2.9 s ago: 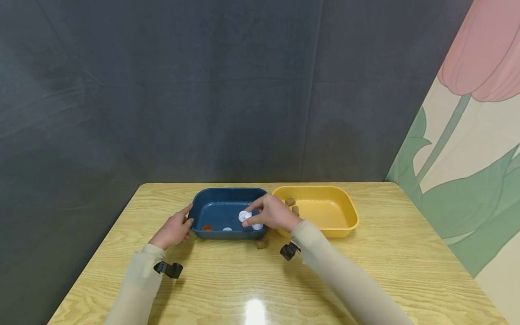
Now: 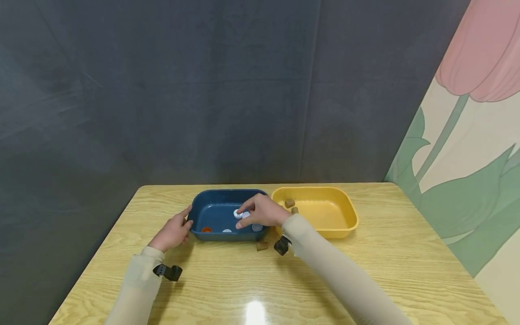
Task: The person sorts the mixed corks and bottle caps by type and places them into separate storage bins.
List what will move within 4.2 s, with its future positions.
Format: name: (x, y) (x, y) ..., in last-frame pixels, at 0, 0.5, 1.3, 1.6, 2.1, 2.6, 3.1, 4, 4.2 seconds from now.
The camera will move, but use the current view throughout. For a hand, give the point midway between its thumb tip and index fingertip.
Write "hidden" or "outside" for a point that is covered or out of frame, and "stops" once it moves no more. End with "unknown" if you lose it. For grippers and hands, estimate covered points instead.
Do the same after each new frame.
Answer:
brown cork: (262, 246) (262, 246) (262, 246) (262, 253) (262, 256) (261, 256) (261, 251) (279, 214) (285, 205)
right hand: (242, 222) (256, 251) (266, 253) (265, 258) (265, 260) (264, 261) (264, 256) (283, 218) (289, 209)

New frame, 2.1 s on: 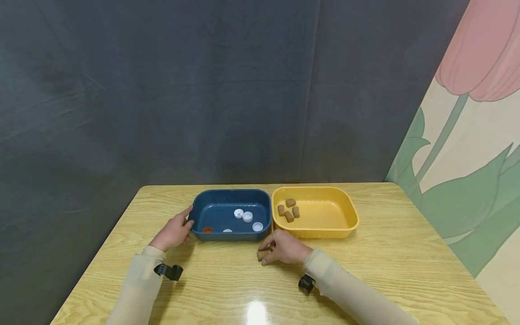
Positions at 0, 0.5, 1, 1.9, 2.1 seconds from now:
brown cork: (262, 255) (262, 256) (261, 251) (279, 213) (285, 205)
right hand: (265, 260) (265, 261) (265, 255) (283, 217) (290, 209)

